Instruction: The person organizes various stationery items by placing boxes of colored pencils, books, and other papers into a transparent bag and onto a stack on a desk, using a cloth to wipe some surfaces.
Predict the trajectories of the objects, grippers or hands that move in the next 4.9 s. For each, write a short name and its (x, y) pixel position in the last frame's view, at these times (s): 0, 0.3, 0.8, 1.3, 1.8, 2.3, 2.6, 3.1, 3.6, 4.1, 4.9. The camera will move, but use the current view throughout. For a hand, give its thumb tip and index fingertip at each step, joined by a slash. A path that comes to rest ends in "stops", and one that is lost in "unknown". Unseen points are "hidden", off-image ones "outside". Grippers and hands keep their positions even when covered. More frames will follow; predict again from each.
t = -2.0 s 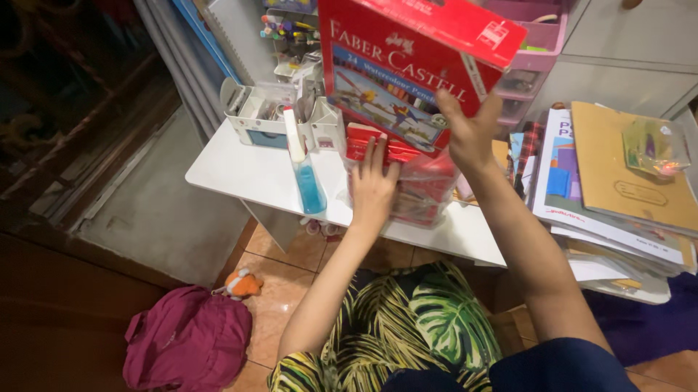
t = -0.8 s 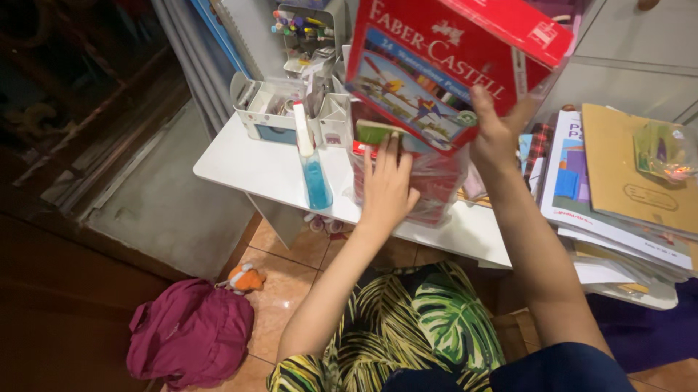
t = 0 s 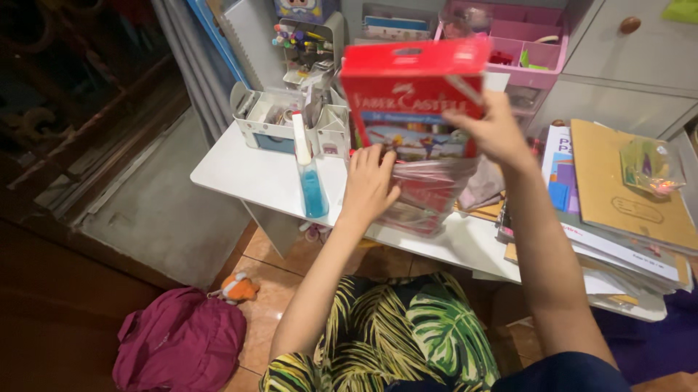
red Faber-Castell pencil box: (414, 109) (390, 116) (384, 135) (395, 156) (404, 163) (396, 180) (398, 179) (407, 178) (409, 176) (410, 172) (414, 161)
green Bawang Merah Bawang Putih storybook: hidden hidden hidden hidden (404, 145) (387, 156) (388, 157) (411, 121) (414, 121) (428, 113) (472, 88)
left hand: (397, 185)/(391, 153) (398, 191)/(404, 158) (398, 192)/(399, 159) (397, 189)/(402, 159) (403, 187)/(394, 147) (397, 203)/(391, 178) (396, 206)/(390, 177) (400, 201)/(393, 170) (401, 201)/(393, 169) (402, 199)/(396, 162) (411, 184)/(399, 142)
right hand: (449, 113)/(446, 96) (417, 126)/(414, 113) (414, 140)/(409, 116) (436, 157)/(440, 148) (449, 165)/(443, 161) (423, 147)/(419, 145) (423, 153)/(423, 153) (456, 92)/(459, 83) (458, 90)/(461, 83) (479, 91)/(474, 78) (541, 90)/(518, 77)

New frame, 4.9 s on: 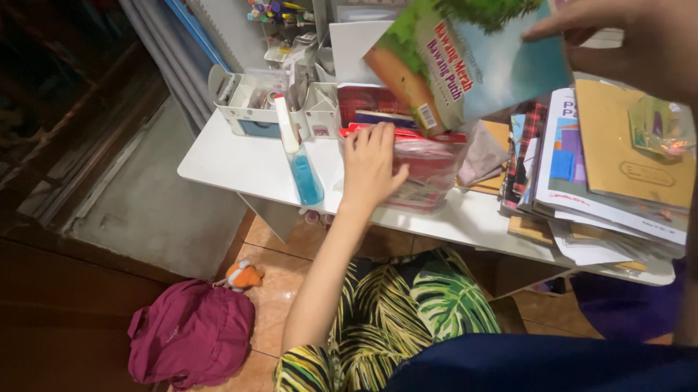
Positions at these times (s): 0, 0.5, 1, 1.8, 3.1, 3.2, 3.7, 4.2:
red Faber-Castell pencil box: (408, 142) (413, 148) (413, 150) (409, 175) (401, 161) (403, 158) (402, 163) (405, 164)
green Bawang Merah Bawang Putih storybook: (471, 57) (435, 14) (456, 48) (445, 120) (380, 131) (389, 137) (380, 142) (388, 145)
dark blue book: (382, 119) (404, 125) (405, 124) (375, 142) hidden hidden hidden (377, 129)
transparent plastic bag with stationery: (414, 170) (414, 172) (415, 173) (413, 190) (405, 183) stops
left hand: (406, 167)/(391, 122) (398, 167)/(395, 128) (398, 170)/(395, 127) (399, 195)/(387, 150) (398, 171)/(375, 133) (398, 169)/(374, 120) (389, 179)/(378, 145) (387, 182)/(374, 149)
right hand: (553, 55)/(525, 41) outside (558, 3)/(554, 2) (498, 80)/(502, 72) (388, 130)/(384, 122) (391, 130)/(379, 119) (399, 138)/(400, 133) (398, 143)/(390, 130)

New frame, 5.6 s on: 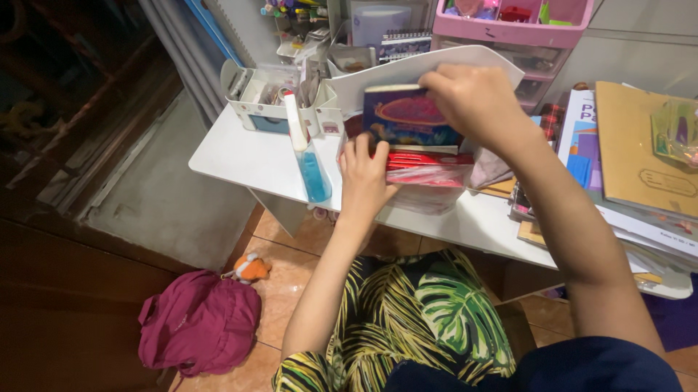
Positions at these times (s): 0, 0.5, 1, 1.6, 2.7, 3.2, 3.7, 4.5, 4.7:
red Faber-Castell pencil box: (417, 162) (404, 165) (407, 171) (398, 171) (418, 83) stops
green Bawang Merah Bawang Putih storybook: (420, 149) (390, 134) (394, 146) (389, 140) (430, 158) (413, 158) stops
dark blue book: (410, 118) (382, 127) hidden hidden (398, 146) (376, 143) (373, 141) stops
transparent plastic bag with stationery: (419, 183) (414, 185) (414, 188) (411, 188) (418, 134) stops
grey-mauve cloth: (491, 168) (491, 168) (491, 168) (491, 168) (491, 168) (487, 133) (508, 94) (493, 99) (494, 132)
left hand: (399, 184)/(386, 146) (398, 181)/(381, 139) (401, 180)/(380, 146) (396, 190)/(387, 158) (387, 179)/(378, 161) (383, 187)/(369, 180) stops
right hand: (434, 92)/(430, 85) (421, 145)/(407, 129) (411, 154)/(397, 137) (420, 146)/(414, 137) (455, 124)/(451, 120) (478, 136)/(503, 117) (510, 124)/(557, 92) (497, 121)/(536, 91) (509, 133)/(528, 102)

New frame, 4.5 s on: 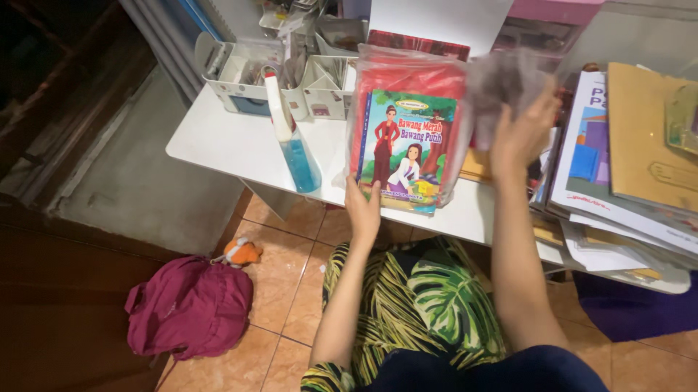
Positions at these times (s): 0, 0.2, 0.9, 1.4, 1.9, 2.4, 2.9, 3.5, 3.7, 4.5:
green Bawang Merah Bawang Putih storybook: (408, 149) (407, 149) (411, 154) (411, 146) (408, 147) (407, 148) (405, 151) (407, 151) (398, 150) (392, 159)
dark blue book: (365, 136) (368, 136) (453, 124) stops
grey-mauve cloth: (508, 93) (505, 128) (516, 139) stops
left hand: (377, 183)/(361, 173) (376, 181)/(358, 172) (393, 192)/(371, 166) (397, 169)/(398, 175) (404, 169)/(394, 171) (402, 170)/(394, 168) (404, 173)/(398, 163) (377, 174)/(377, 160) (378, 174)/(376, 163) (370, 178)/(369, 168)
right hand: (506, 110)/(553, 78) (517, 124)/(542, 89) (437, 175)/(447, 149) (416, 197)/(411, 173) (421, 196)/(416, 171) (421, 181)/(435, 149) (425, 181)/(440, 159) (401, 207)/(397, 184) (398, 207)/(393, 183) (424, 136)/(430, 124)

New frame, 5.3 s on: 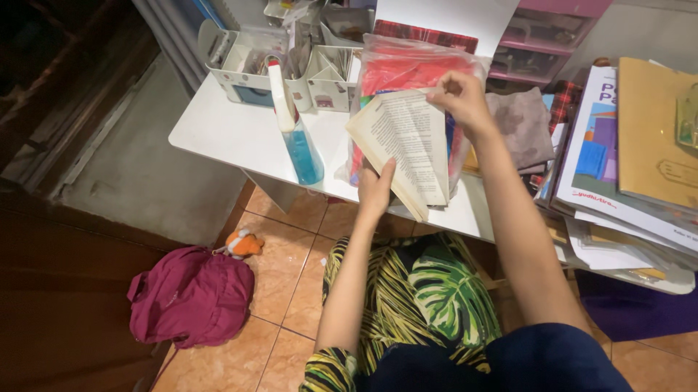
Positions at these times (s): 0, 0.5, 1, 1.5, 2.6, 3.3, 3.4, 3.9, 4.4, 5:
left hand: (393, 161)/(387, 155) (426, 164)/(393, 166) (400, 158)/(392, 151) (393, 158)/(387, 155) (382, 157)/(394, 159) (394, 160)/(393, 155) (394, 161)/(394, 156) (391, 162)/(390, 155) (370, 162)/(377, 149) (422, 180)/(398, 155)
right hand: (427, 100)/(435, 95) (449, 114)/(448, 101) (437, 140)/(436, 130) (440, 153)/(449, 133) (442, 160)/(454, 136) (444, 165)/(451, 153) (445, 165)/(451, 153) (437, 175)/(438, 161) (398, 202)/(392, 179) (483, 136)/(541, 105)

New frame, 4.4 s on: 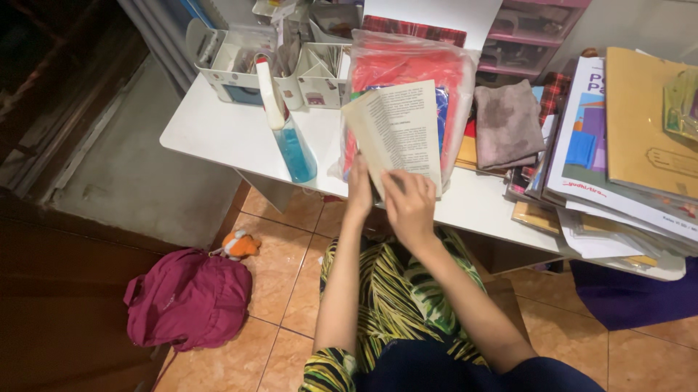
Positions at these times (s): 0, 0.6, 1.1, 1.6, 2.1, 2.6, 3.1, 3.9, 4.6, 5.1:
grey-mauve cloth: (508, 125) (500, 120) (493, 126) (414, 127) (404, 144) (402, 144) (405, 153) (414, 150) (416, 96) (399, 103)
left hand: (361, 158)/(368, 145) (413, 175)/(389, 150) (404, 177)/(385, 140) (375, 160)/(370, 136) (351, 162)/(350, 149) (348, 160)/(349, 143) (360, 134)/(349, 125) (356, 134)/(350, 128) (353, 137)/(349, 131) (350, 138)/(347, 131)
right hand: (390, 197)/(383, 174) (472, 130)/(528, 98) (480, 130)/(538, 97) (418, 144)/(408, 114) (395, 148)/(385, 140) (392, 175)/(374, 142) (396, 161)/(372, 143) (401, 157)/(383, 142) (406, 104)/(391, 87) (387, 108)/(374, 89)

